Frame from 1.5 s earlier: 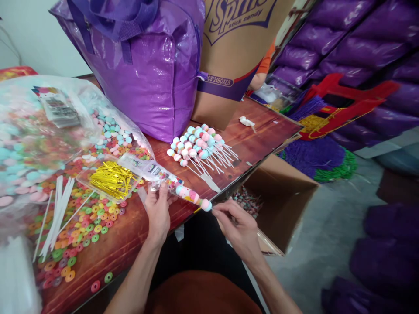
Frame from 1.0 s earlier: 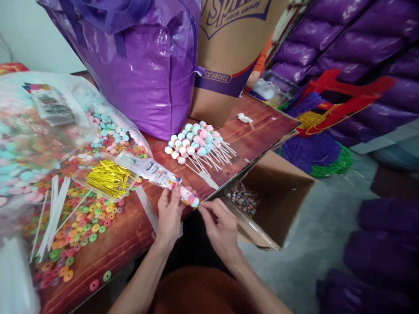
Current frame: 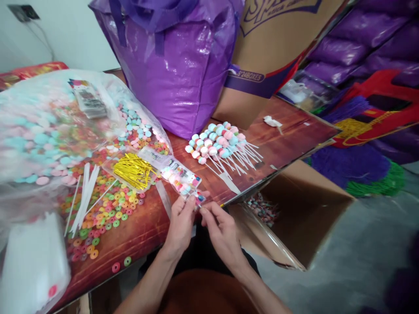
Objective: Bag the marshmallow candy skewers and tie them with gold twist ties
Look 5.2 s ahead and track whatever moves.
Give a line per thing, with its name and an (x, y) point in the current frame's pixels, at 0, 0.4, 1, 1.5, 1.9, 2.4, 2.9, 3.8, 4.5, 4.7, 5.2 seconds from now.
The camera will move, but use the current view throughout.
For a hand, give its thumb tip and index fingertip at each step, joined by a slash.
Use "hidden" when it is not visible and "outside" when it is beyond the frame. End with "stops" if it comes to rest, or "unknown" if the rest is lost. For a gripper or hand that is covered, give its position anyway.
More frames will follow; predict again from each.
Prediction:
pastel marshmallow skewer: (183, 185) (152, 179) (102, 181) (104, 176) (136, 171) (176, 172) (187, 178) (190, 175) (205, 195) (205, 191) (285, 192)
clear printed candy bag: (183, 185) (152, 181) (102, 181) (104, 176) (136, 171) (176, 172) (187, 178) (190, 175) (205, 196) (205, 189) (285, 192)
gold twist tie: hidden hidden hidden hidden (143, 191) (165, 185) (185, 198) (189, 194) (205, 189) (206, 204) (277, 211)
left hand: (199, 196)/(205, 193) (158, 198)/(166, 189) (110, 198)/(113, 199) (113, 196)/(113, 197) (137, 192)/(133, 195) (170, 189)/(167, 192) (186, 196)/(181, 199) (193, 194)/(186, 195) (186, 190)/(200, 206) (203, 199)/(206, 206) (204, 184)/(202, 180)
right hand: (203, 208)/(203, 219) (167, 197)/(173, 218) (141, 163)/(141, 165) (148, 162)/(142, 164) (155, 190)/(154, 194) (173, 191)/(177, 197) (188, 195)/(193, 201) (198, 200)/(187, 197) (210, 197)/(209, 205) (212, 202)/(208, 208) (273, 217)/(272, 216)

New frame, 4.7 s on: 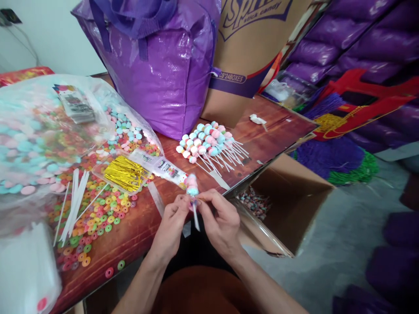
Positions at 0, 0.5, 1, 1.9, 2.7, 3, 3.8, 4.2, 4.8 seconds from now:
pastel marshmallow skewer: (192, 188) (268, 185) hidden hidden hidden hidden hidden hidden hidden
clear printed candy bag: (192, 187) (268, 185) hidden hidden hidden hidden hidden hidden hidden
gold twist tie: (194, 201) (261, 204) hidden hidden hidden hidden hidden hidden hidden
pastel marshmallow skewer: hidden hidden hidden hidden hidden hidden (208, 189) (204, 195) (207, 200)
clear printed candy bag: hidden (165, 169) (167, 170) (172, 180) (175, 179) (171, 179) (167, 181) (167, 183) (170, 185)
left hand: (191, 197)/(195, 204) (194, 183)/(192, 178) (178, 177)/(177, 176) (176, 180)/(172, 179) (170, 177)/(165, 177) (161, 175)/(159, 176) (161, 176)/(160, 179) (159, 177)/(159, 180) (164, 178)/(164, 179)
right hand: (199, 198)/(196, 205) (258, 209)/(258, 208) (219, 196)/(214, 195) (187, 186)/(189, 196) (204, 173)/(203, 185) (208, 158)/(208, 160) (237, 204)/(232, 207) (234, 205)/(228, 209) (236, 207)/(233, 211)

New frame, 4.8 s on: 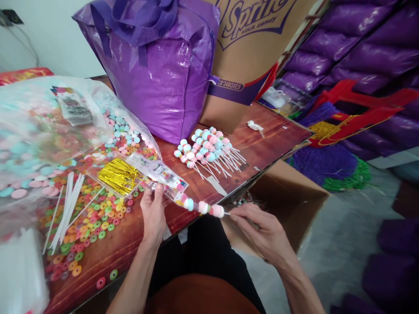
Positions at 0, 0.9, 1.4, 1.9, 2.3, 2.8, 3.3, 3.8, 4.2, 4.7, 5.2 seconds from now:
pastel marshmallow skewer: (204, 208) (195, 203) (187, 201) (173, 191) (167, 188) (145, 189) (90, 196) (121, 185) (165, 184) (172, 186) (176, 187)
clear printed candy bag: (167, 192) (173, 192) (177, 195) (173, 191) (167, 188) (146, 190) (90, 196) (121, 185) (165, 184) (172, 186) (176, 187)
gold twist tie: hidden hidden hidden hidden hidden hidden hidden (136, 205) (154, 205) (160, 198) (171, 206)
left hand: (161, 184)/(161, 184) (162, 185)/(162, 186) (171, 187)/(173, 185) (182, 193)/(180, 188) (182, 200)/(189, 196) (150, 212)/(159, 202) (95, 213)/(97, 215) (124, 203)/(125, 206) (159, 205)/(156, 210) (164, 197)/(163, 206) (169, 202)/(171, 204)
right hand: (233, 215)/(229, 219) (221, 218)/(217, 220) (210, 218)/(207, 222) (198, 216)/(191, 216) (187, 211)/(186, 222) (155, 205)/(161, 222) (136, 173)/(133, 174) (144, 201)/(136, 206) (160, 205)/(167, 209) (170, 201)/(172, 208) (176, 203)/(175, 207)

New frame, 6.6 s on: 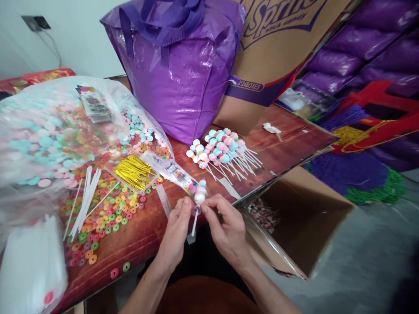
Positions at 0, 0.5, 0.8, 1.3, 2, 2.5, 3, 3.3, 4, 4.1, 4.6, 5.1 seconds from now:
pastel marshmallow skewer: (200, 194) (201, 186) (305, 189) hidden hidden hidden hidden hidden hidden hidden hidden hidden
clear printed candy bag: (200, 193) (201, 186) (305, 189) hidden hidden hidden hidden hidden hidden hidden hidden hidden
gold twist tie: (198, 207) (214, 205) (298, 205) hidden hidden hidden hidden hidden hidden hidden hidden hidden
pastel marshmallow skewer: hidden hidden hidden hidden hidden hidden (203, 154) (202, 159) (216, 203) (212, 203) (202, 200) (198, 195)
clear printed candy bag: hidden hidden (171, 170) (179, 173) (183, 185) (178, 190) (175, 186) (173, 185) (183, 186) (185, 188) (186, 190) (193, 191)
left hand: (194, 199)/(203, 210) (214, 201)/(215, 209) (188, 180)/(187, 176) (193, 179)/(191, 181) (190, 191)/(187, 189) (179, 189)/(174, 189) (166, 182)/(165, 185) (163, 180)/(165, 183) (181, 183)/(178, 185) (182, 185)/(181, 186) (184, 186)/(181, 185) (196, 191)/(194, 191)
right hand: (207, 204)/(205, 213) (220, 210)/(216, 211) (290, 207)/(291, 209) (261, 201)/(257, 198) (196, 192)/(197, 199) (200, 187)/(208, 204) (208, 165)/(208, 165) (221, 176)/(217, 181) (248, 219)/(241, 222) (243, 217)/(237, 222) (227, 219)/(224, 227) (215, 213)/(215, 224)

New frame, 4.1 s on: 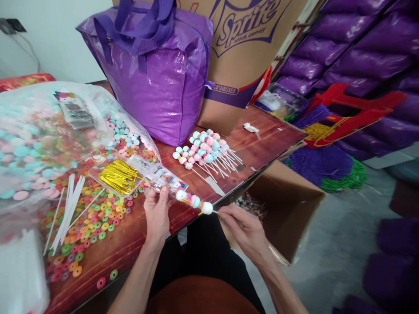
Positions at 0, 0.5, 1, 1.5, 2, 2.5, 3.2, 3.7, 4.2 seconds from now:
pastel marshmallow skewer: (194, 201) (186, 199) (182, 195) (179, 193) (175, 192) (167, 184) (164, 186) (163, 187) (150, 187)
clear printed candy bag: (170, 189) (171, 191) (178, 192) (177, 192) (175, 192) (167, 184) (164, 188) (165, 189) (153, 189)
left hand: (166, 186)/(165, 188) (167, 187)/(166, 187) (180, 191)/(179, 192) (179, 191)/(177, 189) (179, 191)/(179, 191) (178, 195)/(183, 198) (171, 190)/(176, 194) (178, 198)/(184, 198) (163, 194)/(166, 193)
right hand: (223, 212)/(218, 218) (209, 216)/(208, 224) (199, 211)/(199, 222) (193, 211)/(191, 219) (191, 212)/(191, 224) (187, 211)/(187, 225) (184, 215)/(183, 227) (181, 211)/(182, 226) (172, 210)/(171, 223)

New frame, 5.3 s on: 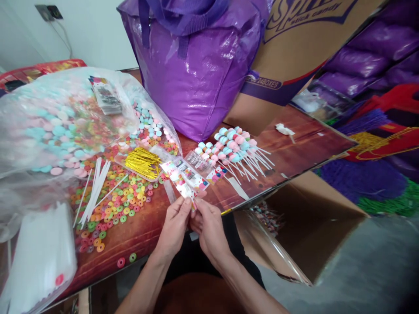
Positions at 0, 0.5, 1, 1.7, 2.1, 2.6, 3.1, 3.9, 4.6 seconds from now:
pastel marshmallow skewer: (179, 181) (176, 179) (171, 186) (182, 188) (178, 188) (181, 192) (187, 193) (191, 193) (185, 189)
clear printed candy bag: (179, 181) (177, 181) (171, 188) (183, 189) (180, 190) (181, 192) (187, 193) (191, 193) (187, 190)
left hand: (191, 197)/(196, 208) (186, 196)/(186, 214) (172, 185)/(176, 181) (185, 183)/(183, 183) (179, 179)/(180, 180) (183, 180)/(180, 183) (187, 183)/(184, 187) unknown
right hand: (195, 198)/(196, 216) (190, 200)/(192, 221) (189, 200)/(190, 221) (199, 216)/(193, 227) (203, 209)/(197, 220) (192, 226)/(182, 220) (208, 206)/(204, 210) (211, 203)/(206, 207) (211, 206)/(198, 201)

